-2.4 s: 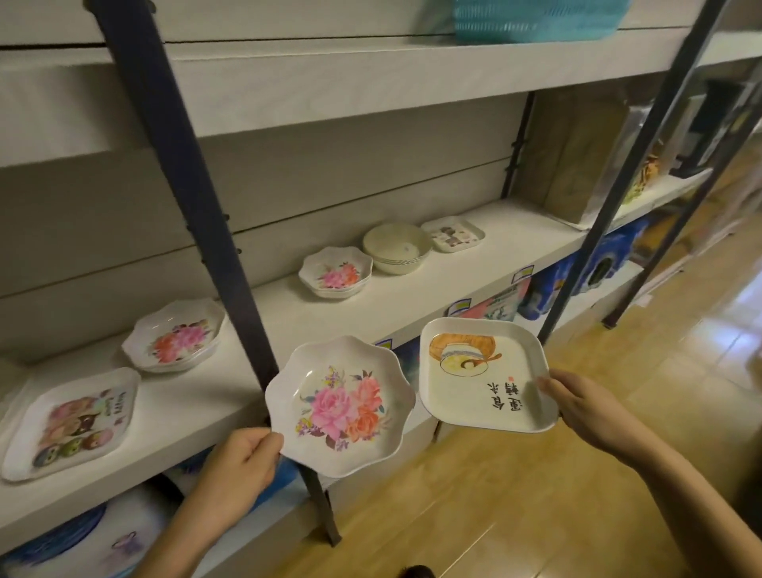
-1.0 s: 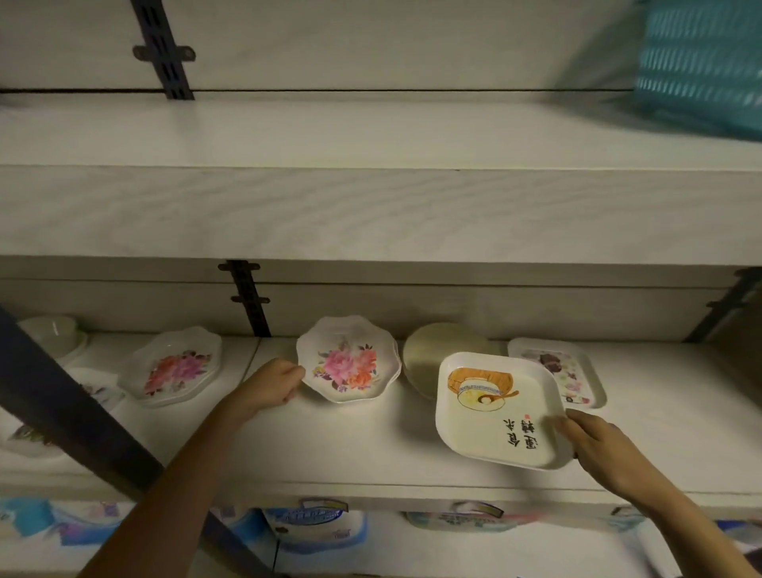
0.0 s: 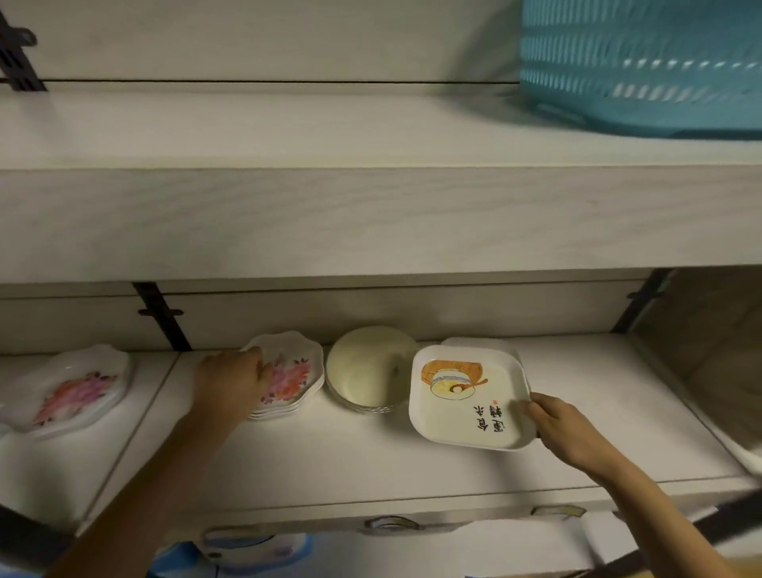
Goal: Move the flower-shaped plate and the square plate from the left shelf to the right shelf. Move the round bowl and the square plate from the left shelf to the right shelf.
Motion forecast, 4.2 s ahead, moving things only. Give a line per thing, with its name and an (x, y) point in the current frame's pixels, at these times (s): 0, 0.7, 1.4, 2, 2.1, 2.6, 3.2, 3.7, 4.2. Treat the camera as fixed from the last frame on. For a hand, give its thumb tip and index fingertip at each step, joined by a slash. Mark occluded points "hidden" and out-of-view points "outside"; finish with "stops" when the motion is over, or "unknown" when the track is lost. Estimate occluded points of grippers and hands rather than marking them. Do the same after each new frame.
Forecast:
square plate with Chinese characters: (472, 397) (481, 373) stops
left hand: (268, 361)/(250, 382) (330, 402)/(317, 405) (304, 426)/(293, 434) outside outside outside outside outside outside
right hand: (523, 399)/(523, 424) (522, 368)/(521, 381) (469, 373)/(468, 375) (250, 486)/(256, 480) (185, 526)/(195, 517) outside outside outside outside

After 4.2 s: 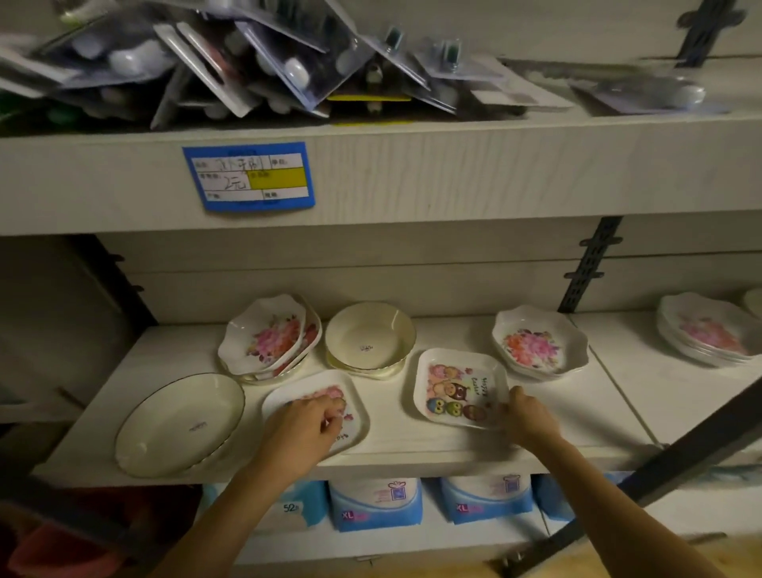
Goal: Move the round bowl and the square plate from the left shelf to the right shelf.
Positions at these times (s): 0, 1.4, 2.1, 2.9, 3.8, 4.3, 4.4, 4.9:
round cream bowl: (370, 336) (383, 359) (478, 450) outside outside outside outside outside
square owl plate: (461, 389) (502, 400) (723, 565) outside outside outside outside outside
left hand: (339, 411)/(330, 424) (331, 363)/(330, 374) (423, 434)/(416, 461) outside outside outside outside outside
right hand: (499, 402)/(509, 403) (559, 412)/(560, 414) outside outside outside outside outside outside

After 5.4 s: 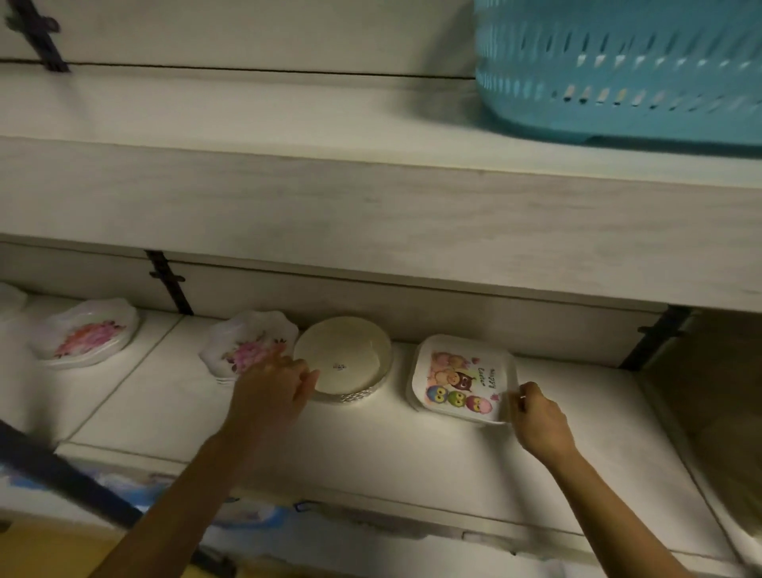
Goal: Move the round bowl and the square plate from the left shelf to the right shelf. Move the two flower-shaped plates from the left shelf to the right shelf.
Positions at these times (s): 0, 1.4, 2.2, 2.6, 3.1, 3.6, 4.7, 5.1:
square owl plate: (464, 380) (446, 382) stops
flower-shaped plate with roses: (86, 333) (86, 333) (86, 333) (86, 333) (86, 333) (88, 334) (46, 319) outside
flower-shaped plate with roses: hidden hidden hidden hidden hidden hidden (36, 339) outside
left hand: (317, 367)/(300, 387) outside outside outside outside outside (25, 344)/(18, 350) outside
right hand: (510, 393)/(514, 399) (119, 471)/(122, 448) outside outside outside/(12, 351) (82, 351)/(100, 358) (28, 338)/(43, 364) outside

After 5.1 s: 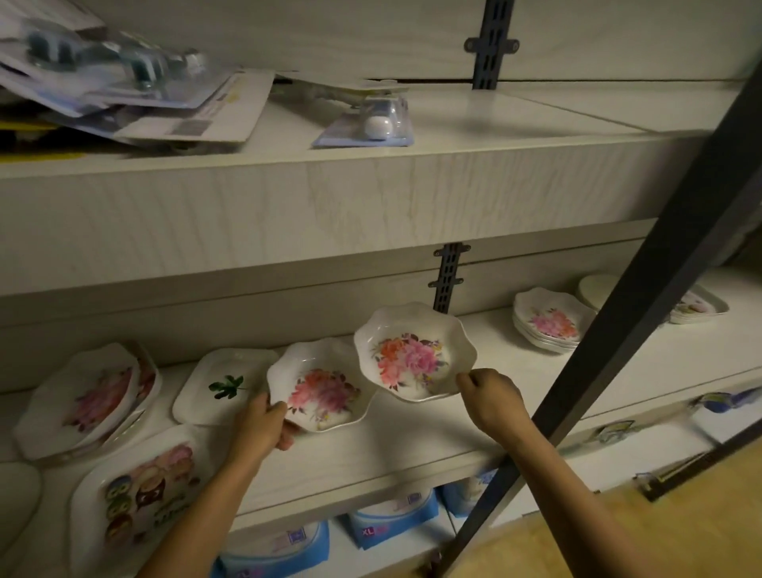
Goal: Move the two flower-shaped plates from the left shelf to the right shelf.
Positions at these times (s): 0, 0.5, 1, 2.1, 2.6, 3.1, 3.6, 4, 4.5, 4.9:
flower-shaped plate with roses: (414, 353) (429, 441) outside outside (704, 330) (585, 306) (562, 312) (583, 309) hidden hidden
flower-shaped plate with roses: (321, 385) (273, 450) outside (631, 433) (632, 401) (590, 373) (567, 364) (569, 344) (547, 310) (536, 317)
left hand: (280, 408)/(287, 403) (208, 487)/(221, 481) outside (639, 460)/(668, 461) (661, 424)/(666, 420) (620, 393)/(613, 398) (594, 388)/(586, 393) (580, 364)/(600, 362) (551, 323)/(556, 325) (540, 318)/(525, 325)
right hand: (460, 371)/(466, 400) (491, 453)/(498, 493) outside outside (733, 331)/outside (616, 291)/(611, 305) (591, 296)/(579, 293) (610, 295)/(601, 298) (708, 308)/(700, 315) (731, 314)/(722, 321)

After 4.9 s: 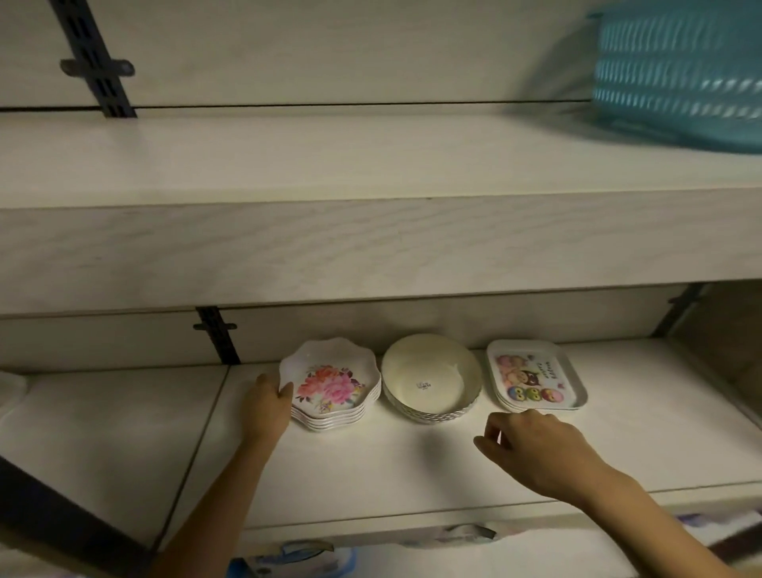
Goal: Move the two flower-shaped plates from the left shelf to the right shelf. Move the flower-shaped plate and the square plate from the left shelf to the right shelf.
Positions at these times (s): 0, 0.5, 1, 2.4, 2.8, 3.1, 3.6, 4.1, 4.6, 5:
left hand: (286, 385)/(273, 391) (286, 412)/(283, 419) (163, 522)/(160, 527) outside outside outside outside outside outside outside
right hand: (469, 425)/(479, 431) (443, 428)/(455, 430) (309, 494)/(329, 477) outside outside outside outside outside outside outside

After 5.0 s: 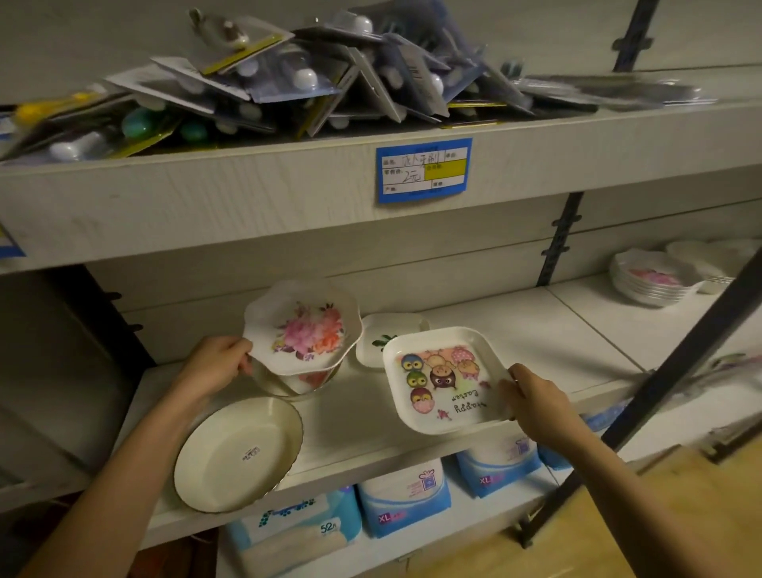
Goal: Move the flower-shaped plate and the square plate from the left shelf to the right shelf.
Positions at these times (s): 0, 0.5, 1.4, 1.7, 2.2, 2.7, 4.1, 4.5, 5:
square owl plate: (449, 380) (592, 421) outside outside outside outside outside outside outside
flower-shaped plate with roses: (302, 328) (414, 363) (750, 406) outside (745, 323) (698, 282) (665, 264) stops
left hand: (246, 343)/(250, 363) (365, 371)/(377, 392) (727, 400)/outside (751, 371)/outside (738, 324)/outside (709, 291)/(745, 302) (715, 259)/(704, 263) outside outside
right hand: (500, 377)/(499, 386) (655, 429)/(653, 444) outside outside outside outside outside outside outside

